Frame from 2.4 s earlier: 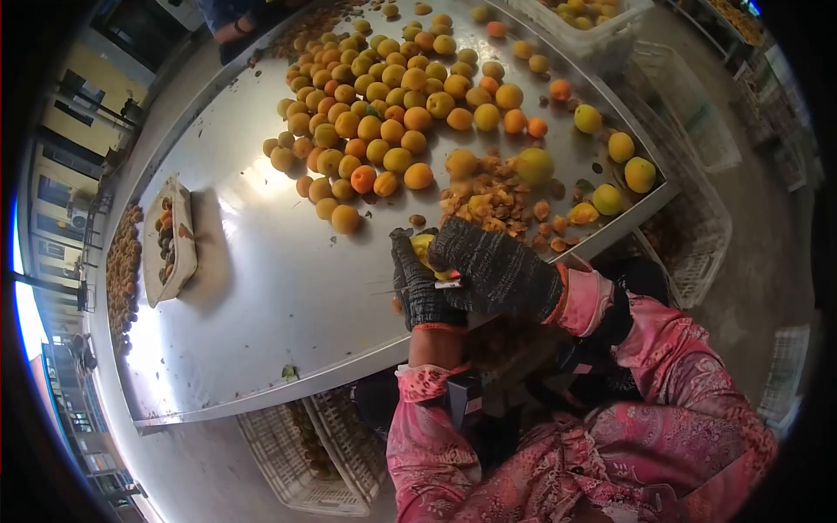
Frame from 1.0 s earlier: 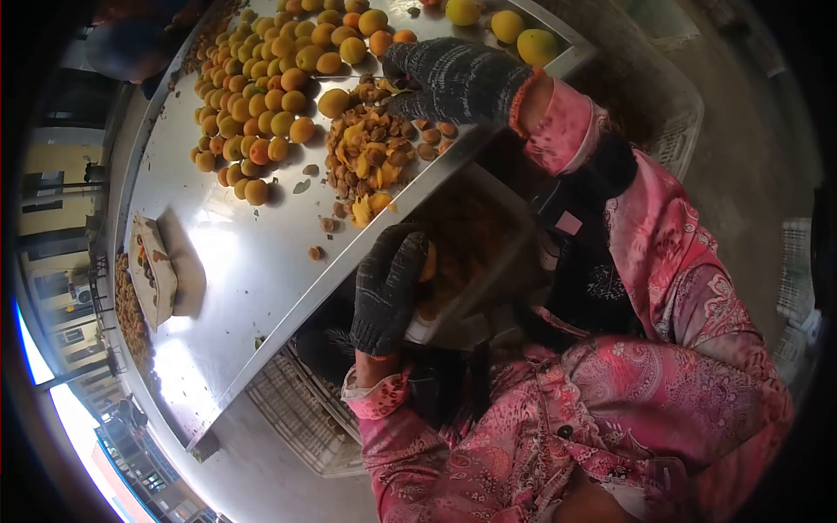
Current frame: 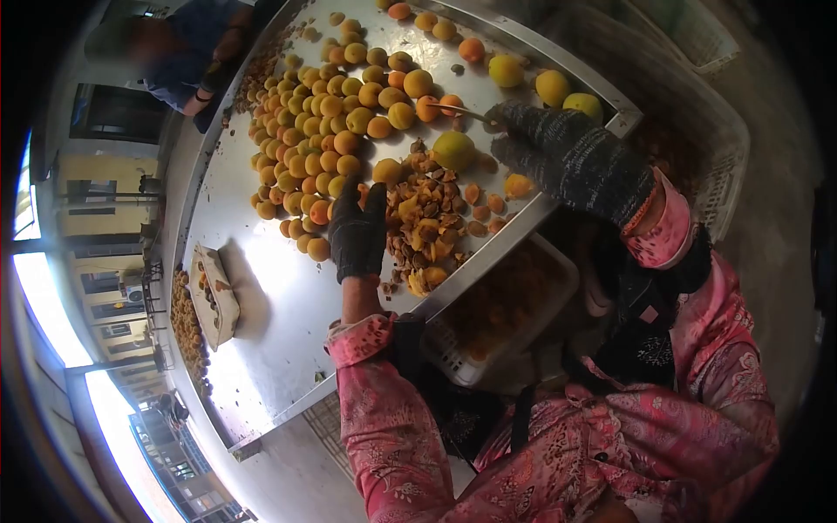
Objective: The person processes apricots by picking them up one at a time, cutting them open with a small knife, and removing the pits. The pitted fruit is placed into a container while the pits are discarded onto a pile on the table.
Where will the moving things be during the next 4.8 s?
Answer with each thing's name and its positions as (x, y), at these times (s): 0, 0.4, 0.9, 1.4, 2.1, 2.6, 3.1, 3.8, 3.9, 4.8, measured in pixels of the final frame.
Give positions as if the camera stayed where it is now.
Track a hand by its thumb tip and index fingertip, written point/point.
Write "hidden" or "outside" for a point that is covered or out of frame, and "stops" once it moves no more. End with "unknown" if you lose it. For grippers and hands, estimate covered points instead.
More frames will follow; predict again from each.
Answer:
small curved knife with red handle: (489, 120) (463, 131) (410, 191) (373, 193) (368, 251) (372, 254) (376, 249) (367, 256) (365, 259) (372, 250)
large yellow-orange apricot: (388, 173) (369, 168) (358, 234) (358, 246) (344, 250) (347, 257) (347, 259) (335, 265) (334, 268) (338, 258)
left hand: (377, 188)/(358, 174) (363, 164)/(373, 162) (339, 243)/(359, 210) (345, 254)/(366, 230) (319, 267)/(354, 230) (335, 265)/(349, 237) (333, 264)/(349, 243) (322, 272)/(339, 247) (328, 275)/(337, 244) (328, 262)/(354, 247)
right hand: (506, 155)/(497, 130) (470, 160)/(468, 123) (410, 211)/(397, 203) (395, 217)/(359, 206) (404, 285)/(365, 264) (401, 284)/(369, 271) (409, 280)/(372, 265) (404, 287)/(364, 270) (404, 288)/(362, 274) (405, 285)/(370, 268)

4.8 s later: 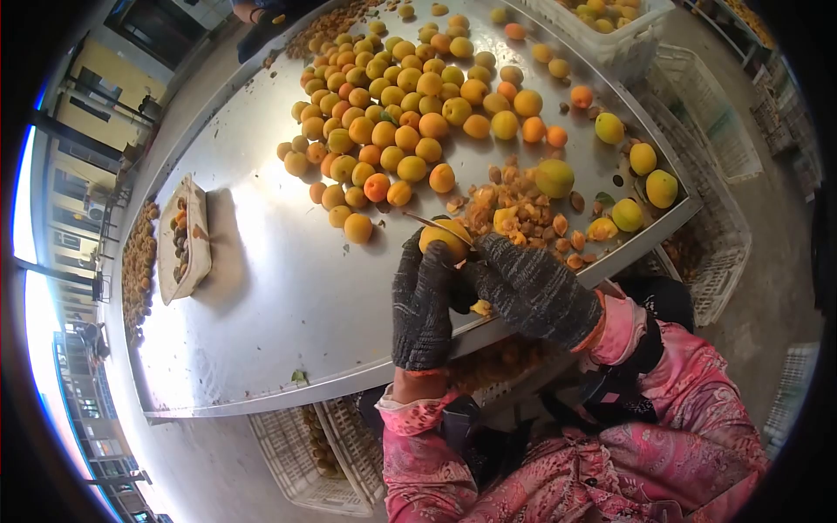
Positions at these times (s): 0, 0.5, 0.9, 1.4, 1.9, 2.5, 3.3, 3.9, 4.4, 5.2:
small curved knife with red handle: (472, 246) (486, 245) (471, 253) (477, 246) (470, 257) (471, 259) (522, 229) (503, 248) (539, 222) (568, 178)
large yellow-orange apricot: (445, 242) (455, 247) (443, 240) (449, 239) (445, 243) (443, 245) (418, 250) (439, 265) (507, 334) (467, 253)
left hand: (439, 242)/(453, 237) (452, 248)/(454, 232) (419, 244)/(457, 247) (432, 238)/(448, 228) (456, 253)/(448, 241) (445, 242)/(457, 243) (394, 239)/(429, 236) (409, 245)/(457, 232) (521, 343)/(509, 300) (494, 270)/(475, 233)
right hand: (492, 291)/(468, 264) (517, 285)/(484, 265) (494, 294)/(470, 264) (501, 288)/(474, 261) (482, 295)/(465, 264) (493, 293)/(472, 269) (505, 264)/(492, 247) (477, 293)/(477, 232) (546, 269)/(508, 235) (535, 207)/(515, 159)

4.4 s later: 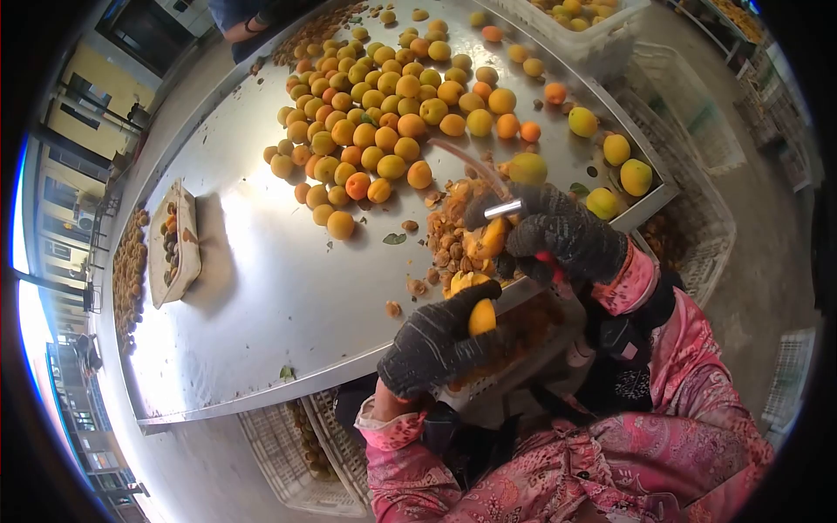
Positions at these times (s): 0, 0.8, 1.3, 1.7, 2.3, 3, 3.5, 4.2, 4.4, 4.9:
small curved knife with red handle: (505, 204) (529, 159) (554, 130) (537, 146) (466, 193) (485, 136) (452, 234) (473, 190) (478, 188) (484, 180)
large yellow-orange apricot: (483, 318) (440, 240) (461, 258) (454, 265) (467, 284) (474, 267) (467, 263) (456, 257) hidden hidden
left hand: (496, 324)/(484, 286) (466, 254)/(448, 221) (483, 252)/(465, 227) (484, 264)/(444, 233) (477, 266)/(451, 237) (488, 243)/(457, 228) (485, 265)/(473, 225) (421, 236)/(455, 235) (532, 335)/(522, 286) (397, 191)/(370, 172)
right hand: (513, 247)/(477, 219) (497, 187)/(479, 146) (499, 134)/(484, 120) (473, 159)/(471, 135) (428, 222)/(411, 195) (458, 187)/(444, 160) (407, 245)/(395, 219) (469, 212)/(468, 176) (485, 216)/(486, 183) (498, 210)/(495, 183)

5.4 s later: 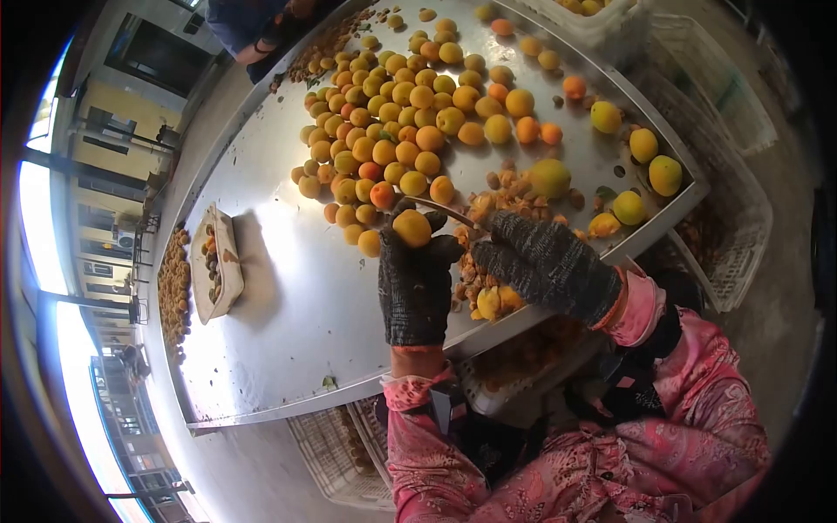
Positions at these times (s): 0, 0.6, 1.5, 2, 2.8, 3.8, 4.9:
small curved knife with red handle: (476, 228) (449, 261) (460, 261) (456, 258) (450, 268) (460, 257) (487, 253)
small yellow apricot: (412, 229) (413, 251) (433, 261) (425, 252) (429, 257) (465, 282) (429, 270)
left hand: (446, 238)/(421, 213) (441, 269)/(431, 235) (426, 266)/(429, 238) (412, 263)/(425, 239) (432, 265)/(443, 255) (479, 304)/(471, 271) (395, 262)/(434, 245)
right hand: (502, 272)/(478, 247) (475, 297)/(440, 279) (477, 295)/(450, 269) (481, 299)/(449, 276) (456, 299)/(446, 294) (470, 309)/(454, 244) (466, 295)/(457, 270)

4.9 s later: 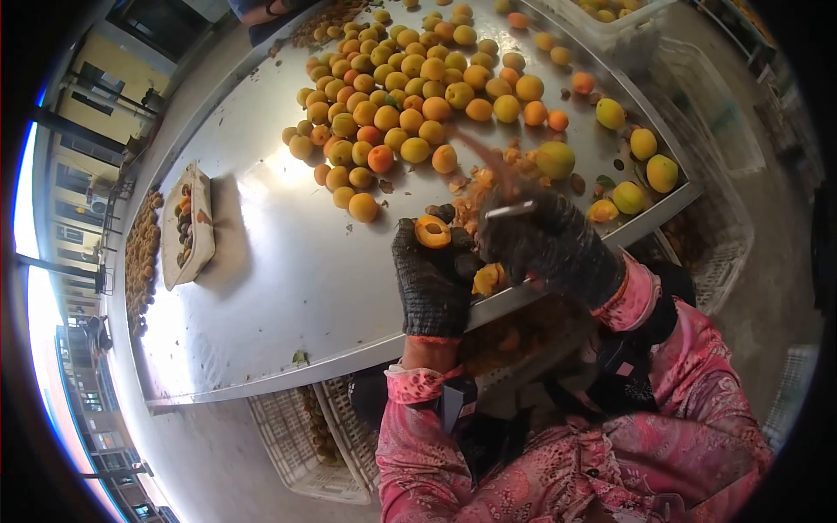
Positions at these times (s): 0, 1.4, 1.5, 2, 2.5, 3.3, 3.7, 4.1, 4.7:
small curved knife with red handle: (511, 205) (534, 144) (527, 128) (475, 195) (479, 217) (495, 172) (503, 175) (498, 176) (487, 177)
small yellow apricot: (433, 231) (454, 234) (448, 236) (460, 235) (458, 236) (465, 238) (458, 253) (506, 365) hidden
round orange apricot: (364, 207) (364, 207) (364, 207) (364, 207) (364, 207) (364, 207) (364, 207) (364, 207) (391, 183)
left hand: (394, 222)/(438, 209) (459, 229)/(455, 214) (471, 233)/(444, 213) (480, 234)/(468, 205) (476, 236)/(460, 207) (444, 217)/(479, 226) (426, 233)/(479, 244) (486, 358)/(478, 319) (393, 190)/(389, 184)
right hand: (487, 248)/(475, 224) (466, 176)/(457, 146) (495, 138)/(479, 116) (470, 216)/(465, 198) (478, 240)/(467, 211) (476, 198)/(476, 189) (498, 203)/(502, 173) (506, 211)/(506, 168) (495, 216)/(491, 179)

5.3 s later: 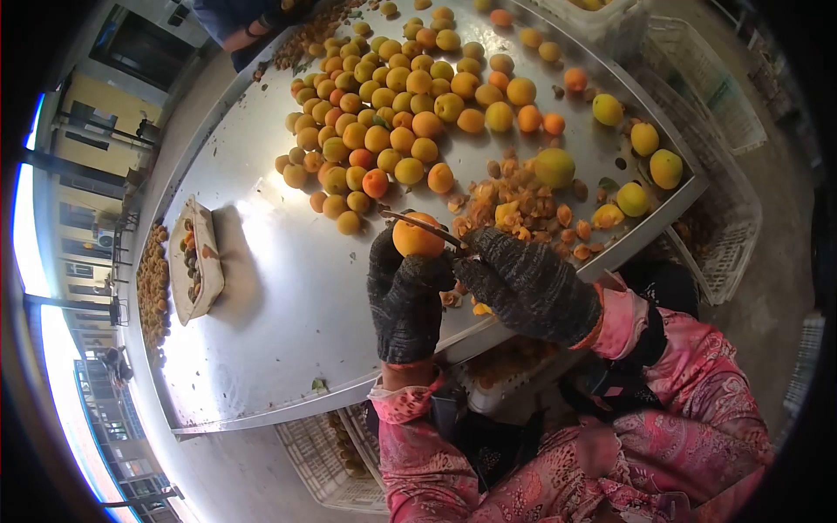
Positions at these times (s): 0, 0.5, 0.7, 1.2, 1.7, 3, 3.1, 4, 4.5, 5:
small curved knife with red handle: (463, 246) (458, 240) (458, 246) (456, 249) (490, 235) (471, 333) (471, 322) (532, 153) (512, 146) (500, 144)
round orange apricot: (417, 235) (422, 242) (424, 237) (427, 238) (405, 249) (388, 296) (387, 298) (462, 282) (475, 282) (457, 268)
left hand: (424, 254)/(411, 223) (423, 250)/(424, 230) (432, 249)/(427, 237) (426, 241)/(440, 237) (405, 248)/(422, 242) (343, 301)/(387, 266) (344, 298)/(393, 268) (483, 282)/(437, 253) (481, 278)/(451, 250) (466, 260)/(439, 249)
right hand: (485, 287)/(460, 263) (479, 292)/(453, 268) (480, 290)/(458, 262) (477, 289)/(458, 261) (483, 277)/(469, 241) (474, 371)/(461, 338) (474, 365)/(460, 333) (489, 166)/(476, 141) (481, 162)/(470, 149) (457, 160)/(450, 147)

